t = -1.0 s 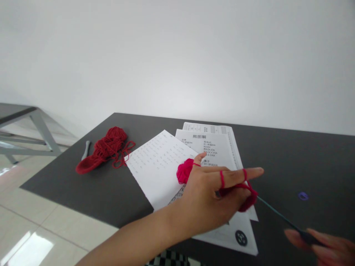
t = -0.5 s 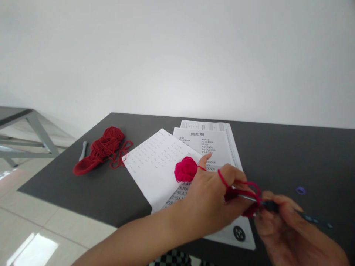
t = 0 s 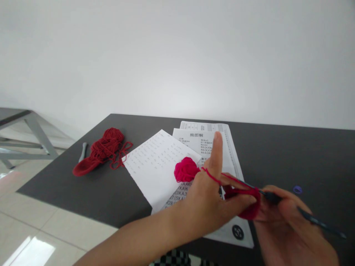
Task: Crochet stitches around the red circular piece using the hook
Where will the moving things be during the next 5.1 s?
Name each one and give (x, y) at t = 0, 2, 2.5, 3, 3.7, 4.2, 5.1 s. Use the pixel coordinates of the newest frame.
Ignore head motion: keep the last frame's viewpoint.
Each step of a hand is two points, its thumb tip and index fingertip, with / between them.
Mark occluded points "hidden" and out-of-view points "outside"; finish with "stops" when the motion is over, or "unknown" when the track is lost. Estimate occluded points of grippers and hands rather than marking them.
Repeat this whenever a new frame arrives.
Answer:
red circular crochet piece: (250, 204) (246, 203) (236, 212) (242, 223) (253, 213) (250, 200) (250, 204)
dark-handled crochet hook: hidden (299, 212) (299, 218) (300, 222) (306, 207) (313, 208) (312, 206)
left hand: (252, 198)/(218, 138) (259, 197)/(247, 149) (253, 201)/(257, 179) (264, 235)/(245, 197) (270, 223)/(249, 190) (268, 200)/(254, 184) (262, 206)/(251, 191)

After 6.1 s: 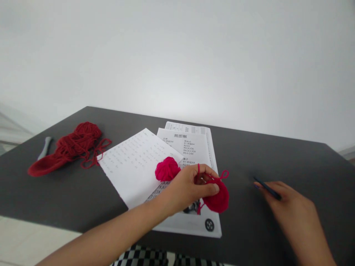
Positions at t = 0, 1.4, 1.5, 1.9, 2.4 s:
red circular crochet piece: (216, 196) (213, 181) (214, 182) (217, 191) (218, 200)
dark-handled crochet hook: (271, 191) (253, 219) (252, 221) (252, 189) (257, 190)
green stitch marker: hidden hidden (223, 196) (236, 168) (233, 169)
left hand: (230, 195)/(218, 183) (215, 174)/(213, 162) (215, 175)/(214, 165) (212, 184)/(220, 174) (222, 191)/(227, 186)

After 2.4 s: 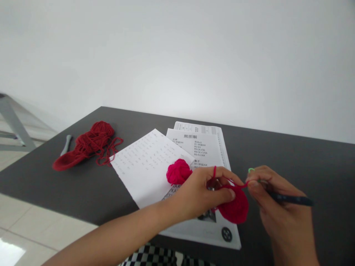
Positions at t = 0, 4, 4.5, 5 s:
red circular crochet piece: (234, 205) (238, 215) stops
dark-handled crochet hook: (280, 197) (286, 229) stops
green stitch marker: (251, 171) (249, 198) stops
left hand: (239, 196)/(244, 190) (248, 209)/(254, 179) (248, 210)/(254, 180) (247, 211)/(254, 180)
right hand: (249, 179)/(249, 187) (255, 217)/(255, 206) (254, 211)/(259, 200) (240, 209)/(251, 191)

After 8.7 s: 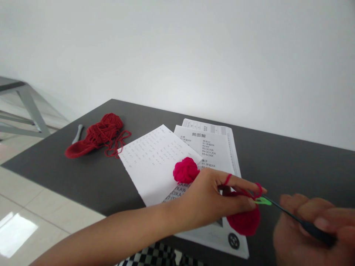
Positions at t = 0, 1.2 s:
left hand: (266, 206)/(266, 189) (264, 212)/(222, 141)

